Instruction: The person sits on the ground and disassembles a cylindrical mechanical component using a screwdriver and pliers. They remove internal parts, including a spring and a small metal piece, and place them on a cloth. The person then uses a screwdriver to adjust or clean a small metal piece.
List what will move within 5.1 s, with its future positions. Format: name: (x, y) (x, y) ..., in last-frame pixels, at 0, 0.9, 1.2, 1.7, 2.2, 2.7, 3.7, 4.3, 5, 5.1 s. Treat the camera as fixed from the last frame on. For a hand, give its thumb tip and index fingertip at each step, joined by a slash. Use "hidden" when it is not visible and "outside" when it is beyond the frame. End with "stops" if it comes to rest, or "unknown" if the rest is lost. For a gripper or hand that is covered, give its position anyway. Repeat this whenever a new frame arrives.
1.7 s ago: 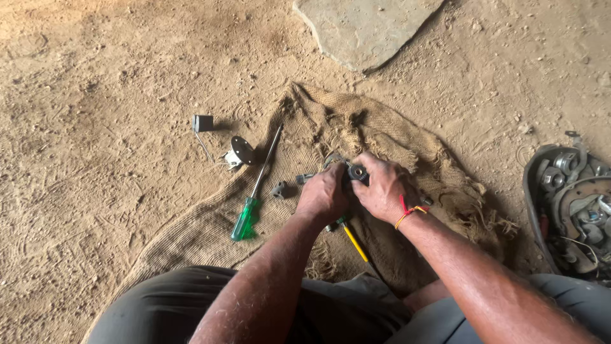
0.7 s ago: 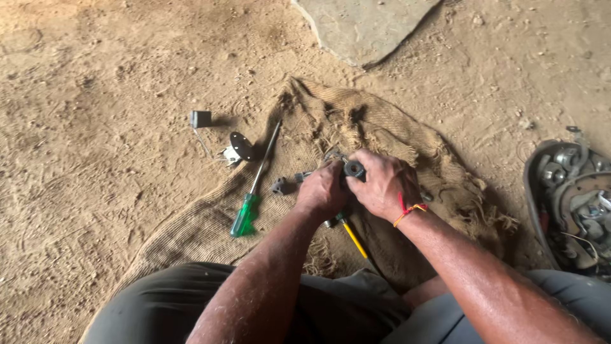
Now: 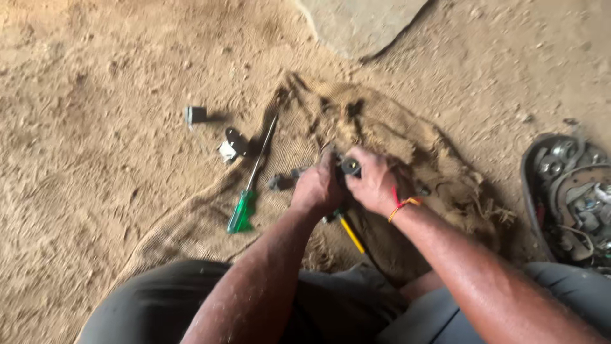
white spark plug: hidden hidden hidden hidden hidden hidden (408, 181) (393, 145) (364, 161) (364, 161)
left hand: (340, 178)/(331, 161) (346, 181)/(341, 168) (342, 180)/(337, 171) (344, 184)/(339, 169) (345, 186)/(331, 172) (353, 191)/(340, 158) (351, 194)/(337, 177) (353, 199)/(343, 175) stops
right hand: (348, 176)/(352, 164) (349, 174)/(350, 159) (348, 181)/(354, 161) (348, 176)/(357, 161) (348, 177)/(355, 162) (347, 176)/(355, 165) (416, 180)/(415, 173) (390, 148)/(390, 140) (361, 167)/(362, 155) (360, 167)/(361, 154)

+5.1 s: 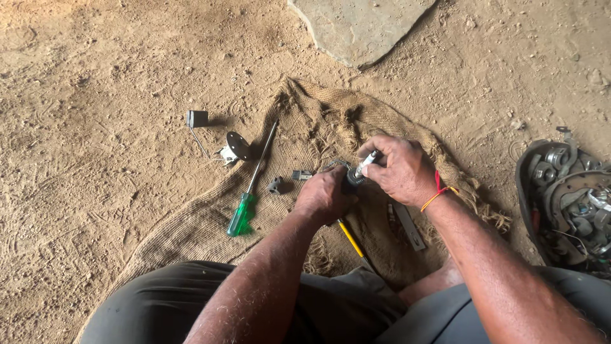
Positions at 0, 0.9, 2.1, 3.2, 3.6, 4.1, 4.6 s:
white spark plug: (367, 162) (366, 164) (367, 169) (367, 166) (369, 170) (416, 183) hidden
right hand: (362, 169)/(363, 155) (356, 169)/(365, 158) (361, 176)/(364, 167) (361, 180)/(376, 157) (358, 180)/(365, 161) (409, 184)/(413, 177) (383, 189)/(386, 194)

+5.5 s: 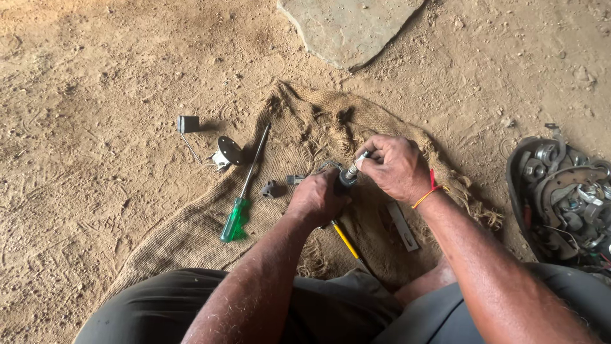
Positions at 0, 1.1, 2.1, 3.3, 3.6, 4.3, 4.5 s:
black cylindrical component with wire connector: (343, 182) (320, 123) (335, 165) (337, 173) (338, 173) (331, 176) (340, 182)
worn spark plug: (357, 164) hidden (387, 192) stops
spark plug with dark threaded end: hidden hidden hidden hidden (595, 249) (450, 139) (399, 139)
left hand: (349, 200)/(337, 180) (330, 137)/(317, 124) (341, 173)/(331, 168) (345, 188)/(335, 169) (345, 190)/(335, 168) (339, 192)/(330, 171) (344, 201)/(336, 183)
right hand: (359, 164)/(361, 160) (365, 191)/(369, 185) (356, 259)/(347, 235) (582, 261)/(581, 249) (585, 260)/(591, 247) (458, 142)/(452, 130) (405, 142)/(395, 133)

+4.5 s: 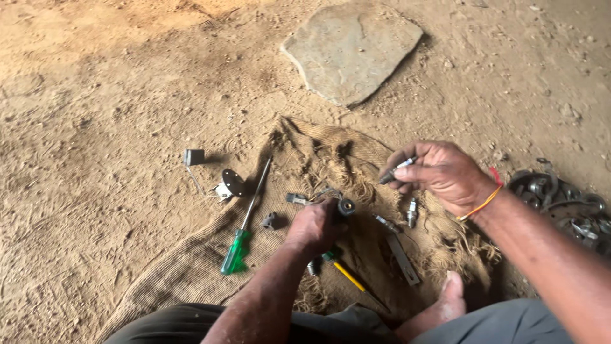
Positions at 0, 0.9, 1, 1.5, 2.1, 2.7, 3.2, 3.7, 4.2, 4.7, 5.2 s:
spark plug with dark threaded end: (397, 170) (360, 195) (361, 196) (360, 198) (367, 201) (370, 201) (375, 195) stops
left hand: (345, 228)/(338, 210) (348, 227)/(339, 207) (348, 227)/(339, 207) (348, 226)/(339, 208) (346, 225)/(337, 211) (344, 226)/(338, 207) (346, 226)/(340, 208) (347, 222)/(341, 201) (348, 221)/(343, 206) (351, 223)/(347, 198) (352, 224)/(347, 199)
right hand: (402, 173)/(393, 164) (359, 203)/(356, 193) (358, 203)/(356, 194) (360, 205)/(357, 193) (363, 206)/(371, 199) (370, 211)/(369, 200) (375, 205)/(372, 196) (371, 203)/(374, 191) (374, 205)/(376, 193) (380, 200)/(374, 190) (375, 203)/(371, 189)

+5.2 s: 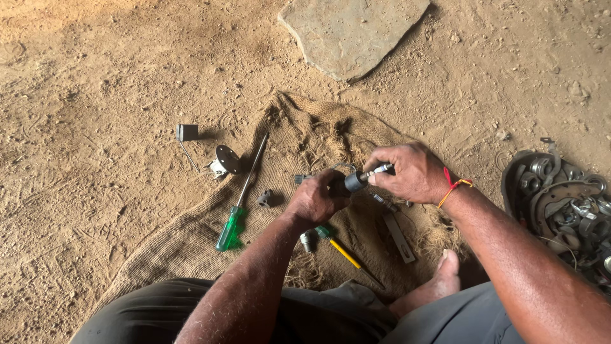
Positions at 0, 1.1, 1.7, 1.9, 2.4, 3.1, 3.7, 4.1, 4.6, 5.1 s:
left hand: (348, 204)/(343, 179) (345, 199)/(342, 179) (347, 203)/(343, 182) (347, 204)/(342, 183) (346, 201)/(343, 181) (346, 201)/(343, 183) (347, 195)/(342, 184) (343, 195)/(342, 180) stops
right hand: (372, 182)/(369, 168) (369, 176)/(375, 168) (369, 176)/(380, 170) (369, 175)/(380, 171) (376, 181)/(376, 167) (372, 179)/(379, 172) (367, 185)/(378, 171) (370, 183)/(386, 182) (378, 191)/(378, 174) (369, 182)/(383, 183)

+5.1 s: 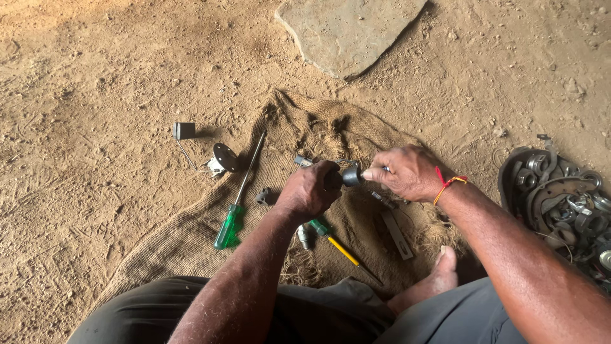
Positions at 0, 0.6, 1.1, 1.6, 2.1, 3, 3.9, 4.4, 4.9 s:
black cylindrical component with wire connector: (342, 177) (342, 178) (343, 179) (343, 179) (346, 173) (338, 158) (339, 179) (335, 178) (340, 184)
left hand: (340, 187)/(337, 176) (340, 186)/(337, 175) (340, 193)/(336, 179) (340, 186)/(336, 176) (335, 184)/(337, 159) (340, 173)/(334, 153) (339, 156)/(348, 168) (315, 142)/(334, 167) (345, 158)/(348, 173)
right hand: (367, 177)/(380, 179) (370, 185)/(373, 171) (369, 183)/(375, 180) (367, 183)/(377, 187) (372, 172)/(380, 189) (381, 178)/(379, 150) (358, 182)/(365, 175) stops

